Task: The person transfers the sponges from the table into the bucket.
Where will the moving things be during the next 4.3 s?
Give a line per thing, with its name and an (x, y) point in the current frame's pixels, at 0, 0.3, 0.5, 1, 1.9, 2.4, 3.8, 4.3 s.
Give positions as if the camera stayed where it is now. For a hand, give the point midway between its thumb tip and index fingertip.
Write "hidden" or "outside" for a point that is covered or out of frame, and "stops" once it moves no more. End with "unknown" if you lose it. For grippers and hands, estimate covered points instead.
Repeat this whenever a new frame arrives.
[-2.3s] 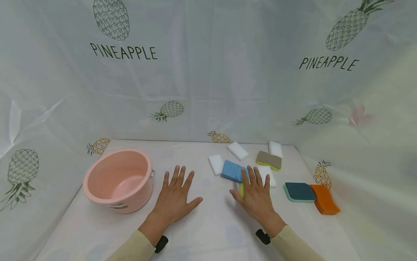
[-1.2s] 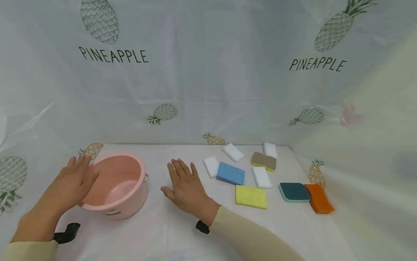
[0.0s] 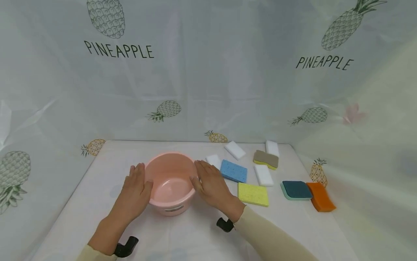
pink plastic bucket: (171, 183) (191, 186) (200, 188) (201, 188) (200, 182) stops
light blue sponge: (234, 171) (234, 171) (234, 171) (234, 171) (234, 171) (234, 171) (235, 171) (239, 162)
left hand: (143, 174) (167, 179) (177, 181) (177, 175) (176, 165) stops
right hand: (193, 171) (214, 171) (223, 174) (225, 176) (224, 171) (226, 169) (240, 176) (247, 167)

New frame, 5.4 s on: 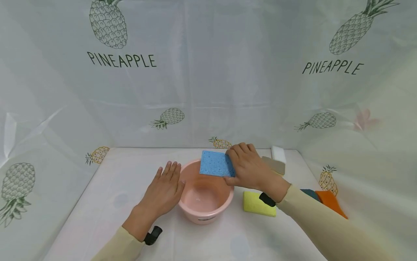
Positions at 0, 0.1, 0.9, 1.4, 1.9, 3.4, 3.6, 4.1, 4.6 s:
light blue sponge: (218, 164) (213, 170) (199, 185) (198, 187) (198, 188) (202, 201) stops
right hand: (228, 168) (222, 173) (207, 188) (206, 189) (206, 190) (264, 186) (266, 197) (268, 206) (265, 202)

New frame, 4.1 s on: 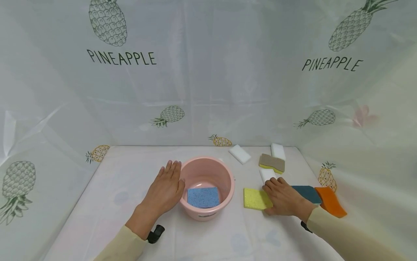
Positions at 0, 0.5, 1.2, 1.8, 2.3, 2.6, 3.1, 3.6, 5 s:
yellow sponge: (259, 199) (257, 195) (251, 165) (232, 150) (212, 169) (206, 176) (201, 181) (200, 182) (203, 195)
right hand: (268, 203) (265, 199) (262, 168) (244, 156) (220, 172) (214, 179) (209, 184) (208, 185) (216, 174)

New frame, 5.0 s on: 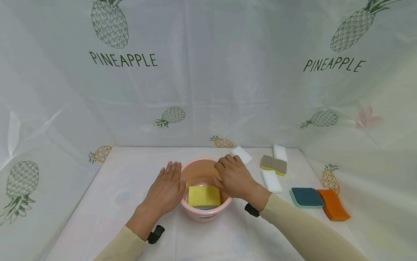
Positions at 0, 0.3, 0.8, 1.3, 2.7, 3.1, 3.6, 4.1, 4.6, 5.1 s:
dark teal scouring sponge: (307, 197) (307, 197) (307, 197) (307, 197) (305, 197) (297, 184) (282, 171) (254, 154) (220, 161) (209, 175)
right hand: (216, 175) (225, 170) (258, 163) (292, 174) (317, 199) (307, 188) (292, 174) (264, 157) (228, 163) (214, 178)

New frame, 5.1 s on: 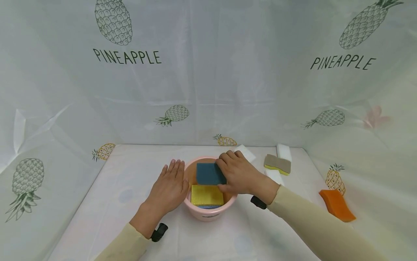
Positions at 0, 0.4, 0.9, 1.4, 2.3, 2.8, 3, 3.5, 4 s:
dark teal scouring sponge: (212, 174) (209, 178) (206, 179) (206, 186) stops
right hand: (218, 177) (214, 180) (212, 182) (213, 184) (230, 161) (271, 151) (285, 153) (294, 162) (289, 166)

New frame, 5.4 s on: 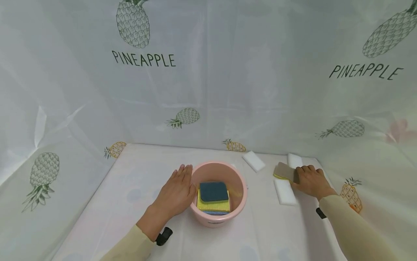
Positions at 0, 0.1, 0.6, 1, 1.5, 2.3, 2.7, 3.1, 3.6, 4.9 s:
gray and yellow scouring sponge: (287, 173) (287, 173) (286, 171) (285, 167) (275, 162) (243, 159) (224, 172) (216, 182) (213, 185) (214, 189)
right hand: (299, 179) (299, 179) (301, 178) (299, 173) (288, 167) (255, 163) (233, 175) (224, 184) (220, 186) (246, 169)

